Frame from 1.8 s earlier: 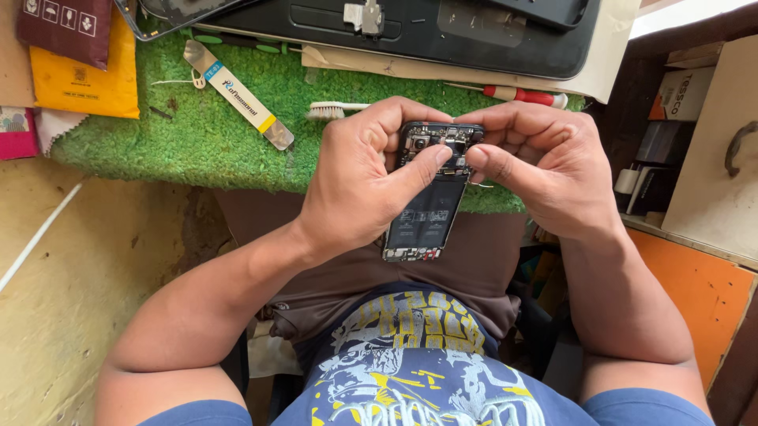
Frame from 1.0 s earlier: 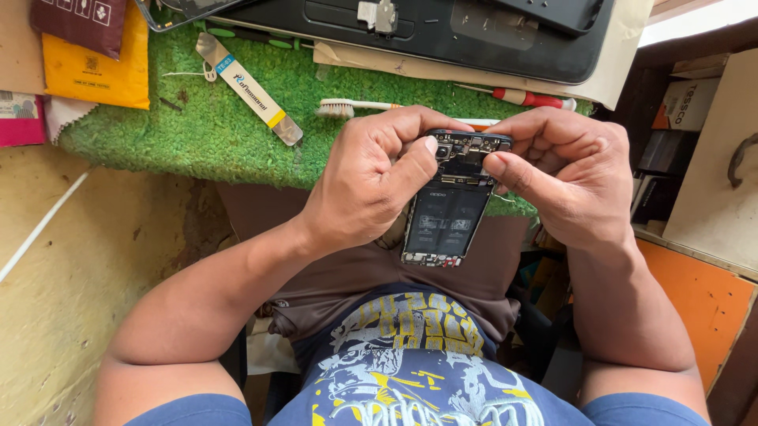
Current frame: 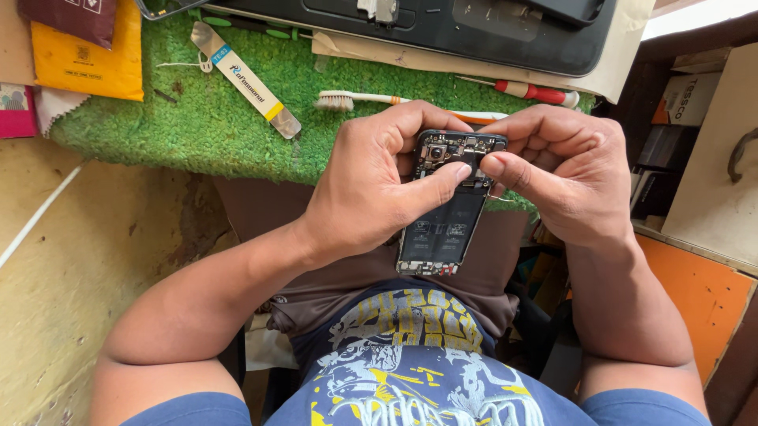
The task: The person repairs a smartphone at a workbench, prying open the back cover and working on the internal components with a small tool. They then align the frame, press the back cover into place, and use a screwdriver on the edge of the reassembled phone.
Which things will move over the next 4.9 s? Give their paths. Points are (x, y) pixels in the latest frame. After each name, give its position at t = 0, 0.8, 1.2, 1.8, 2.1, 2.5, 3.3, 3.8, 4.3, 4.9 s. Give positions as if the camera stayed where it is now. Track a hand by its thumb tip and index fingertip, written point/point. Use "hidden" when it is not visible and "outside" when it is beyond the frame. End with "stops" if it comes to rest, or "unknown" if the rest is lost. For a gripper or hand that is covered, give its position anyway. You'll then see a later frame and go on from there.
opened smartphone: (448, 205) (448, 200) (455, 200) (467, 160) (480, 147) (537, 151) (473, 177) (473, 180) (475, 193) (484, 205)
left hand: (464, 171)/(471, 134) (461, 172)/(460, 142) (464, 177)/(471, 141) (436, 144)/(410, 128) (442, 167)/(435, 134) (489, 200)/(427, 122) (442, 192)/(479, 166) (442, 194)/(482, 170) (450, 202)/(479, 180) (450, 202)/(481, 187)
right hand: (491, 161)/(489, 136) (494, 164)/(487, 137) (497, 159)/(497, 137) (493, 168)/(546, 118) (478, 178)/(477, 153) (540, 161)/(563, 136) (499, 213)/(526, 195) (492, 213)/(522, 190) (490, 231)/(516, 206) (512, 242)/(515, 213)

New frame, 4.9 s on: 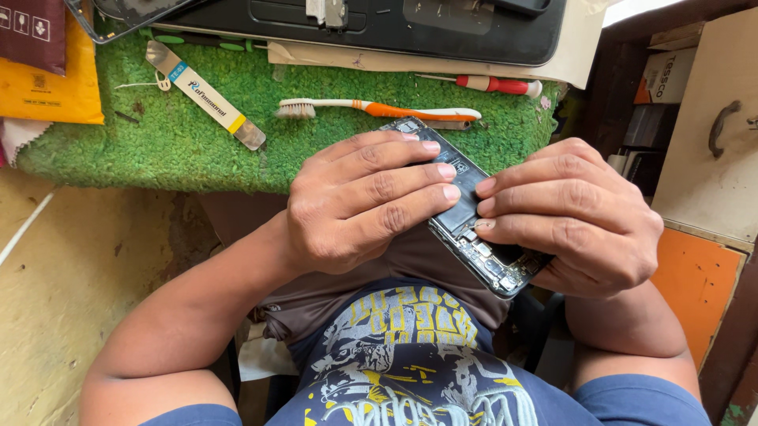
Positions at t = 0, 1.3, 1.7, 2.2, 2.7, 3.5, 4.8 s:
opened smartphone: (454, 202) (450, 196) (450, 196) (448, 190) (446, 193) (446, 197) (432, 169)
left hand: (422, 202)/(449, 185) (426, 208)/(448, 183) (427, 209)/(453, 183) (423, 208)/(450, 179) (422, 213)/(444, 184) (417, 213)/(446, 185) (400, 191)/(435, 162)
right hand: (483, 237)/(483, 208) (473, 230)/(485, 210) (483, 229)/(485, 215) (483, 239)/(485, 203) (514, 216)/(506, 182) (515, 203)/(499, 188) (501, 180)/(534, 150)

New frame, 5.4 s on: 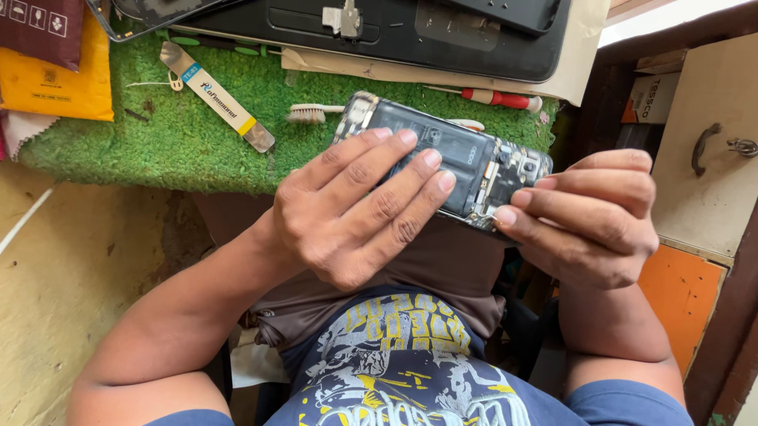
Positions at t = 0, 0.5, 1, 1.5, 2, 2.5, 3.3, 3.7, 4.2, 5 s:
opened smartphone: (438, 163) (460, 156) (413, 198) (402, 187) (382, 182) (378, 164) (390, 153) stops
orange and white toothbrush: (338, 110) (338, 110) (338, 110) (338, 110) (338, 110) (396, 114) (397, 99) stops
left hand: (404, 200)/(442, 170) (460, 266)/(442, 177) (415, 182)/(424, 144) (419, 255)/(417, 131) (385, 226)/(404, 131) (367, 191)/(414, 125) (381, 197)/(417, 118) (400, 199)/(423, 127) (407, 190)/(427, 127) (396, 177)/(447, 160)
right hand: (494, 207)/(497, 216) (522, 159)/(533, 171) (491, 169)/(508, 167) (482, 175)/(498, 182) (470, 166)/(478, 154) (451, 45)/(452, 41) (501, 113)/(520, 110) (483, 183)/(492, 174) (489, 166)/(504, 168) (489, 167)/(502, 169)

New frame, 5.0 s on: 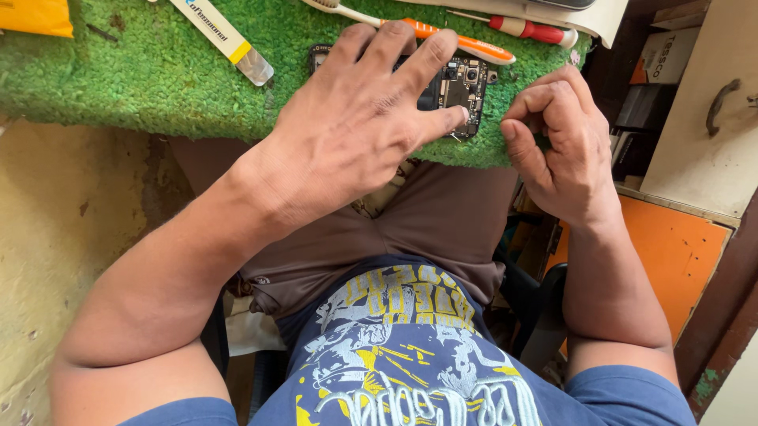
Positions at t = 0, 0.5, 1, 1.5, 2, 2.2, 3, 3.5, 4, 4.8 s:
left hand: (403, 129)/(460, 111) (414, 128)/(454, 116) (413, 125)/(451, 109) (421, 145)/(462, 108) (423, 145)/(462, 106) (424, 145)/(462, 106) (415, 151)/(459, 115) stops
right hand: (504, 120)/(517, 122) (501, 120)/(514, 118) (475, 132)/(484, 125) (456, 136)/(464, 127) (463, 134)/(468, 128) (467, 133)/(474, 127) (511, 118)/(523, 117) (477, 139)/(486, 136) (480, 143)/(480, 137) (479, 143)/(480, 139)

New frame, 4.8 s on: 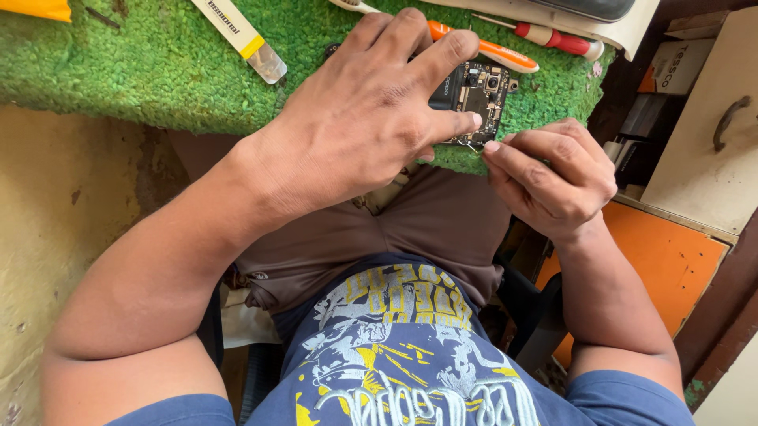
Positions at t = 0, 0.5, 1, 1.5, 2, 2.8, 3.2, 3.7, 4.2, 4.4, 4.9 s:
red and white screwdriver: (550, 38) (550, 38) (550, 38) (550, 38) (547, 38) (648, 157) (571, 153) (566, 150) (548, 152) (522, 153) (536, 154)
left hand: (426, 153)/(472, 120) (427, 154)/(472, 119) (427, 153)/(471, 118) (429, 147)/(470, 117) (413, 127)/(466, 116) (421, 135)/(469, 117) (416, 131)/(466, 117) (419, 136)/(467, 113) (422, 136)/(467, 115) stops
right hand: (488, 149)/(491, 146) (484, 143)/(487, 146) (483, 145)/(498, 136) (490, 152)/(520, 124) (580, 59)/(576, 46) (629, 161)/(660, 142) (564, 148)/(592, 129) (559, 144)/(589, 126) (525, 152)/(591, 119) (526, 159)/(577, 131) (532, 151)/(547, 119)

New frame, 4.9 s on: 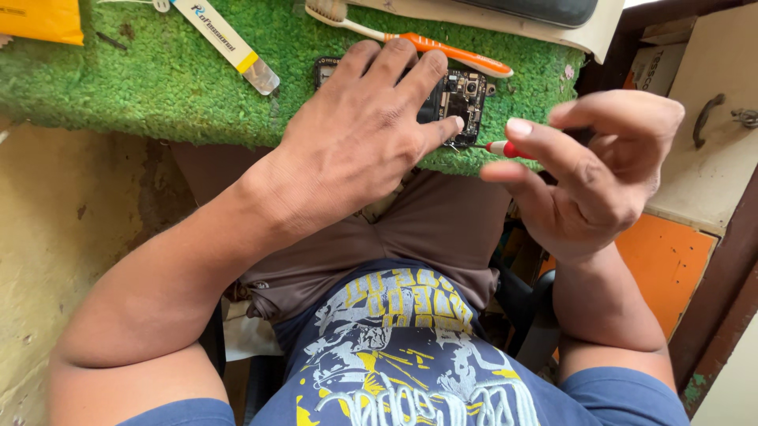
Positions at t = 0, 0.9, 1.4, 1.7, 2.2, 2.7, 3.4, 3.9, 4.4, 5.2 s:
opened smartphone: (400, 102) (400, 102) (400, 102) (400, 103) (401, 104) (402, 103) (400, 105) (404, 87) (390, 52) (428, 119)
red and white screwdriver: (513, 148) (545, 147) (552, 140) (517, 142) (530, 134) (508, 128) (533, 140) (547, 114) (456, 92) hidden
left hand: (414, 136)/(455, 116) (412, 137)/(455, 119) (415, 132)/(455, 114) (411, 132)/(441, 111) (408, 155)/(438, 100) (411, 155)/(433, 96) (412, 149)/(437, 71) (413, 145)/(422, 4) (433, 74)/outside (459, 121)/(435, 58)
right hand: (513, 148)/(525, 117) (524, 134)/(569, 100) (509, 140)/(518, 110) (464, 163)/(482, 99) (468, 155)/(501, 88) (450, 155)/(477, 69) (465, 154)/(502, 83) (488, 124)/(516, 67) (467, 117)/(469, 72) (493, 103)/(498, 102)

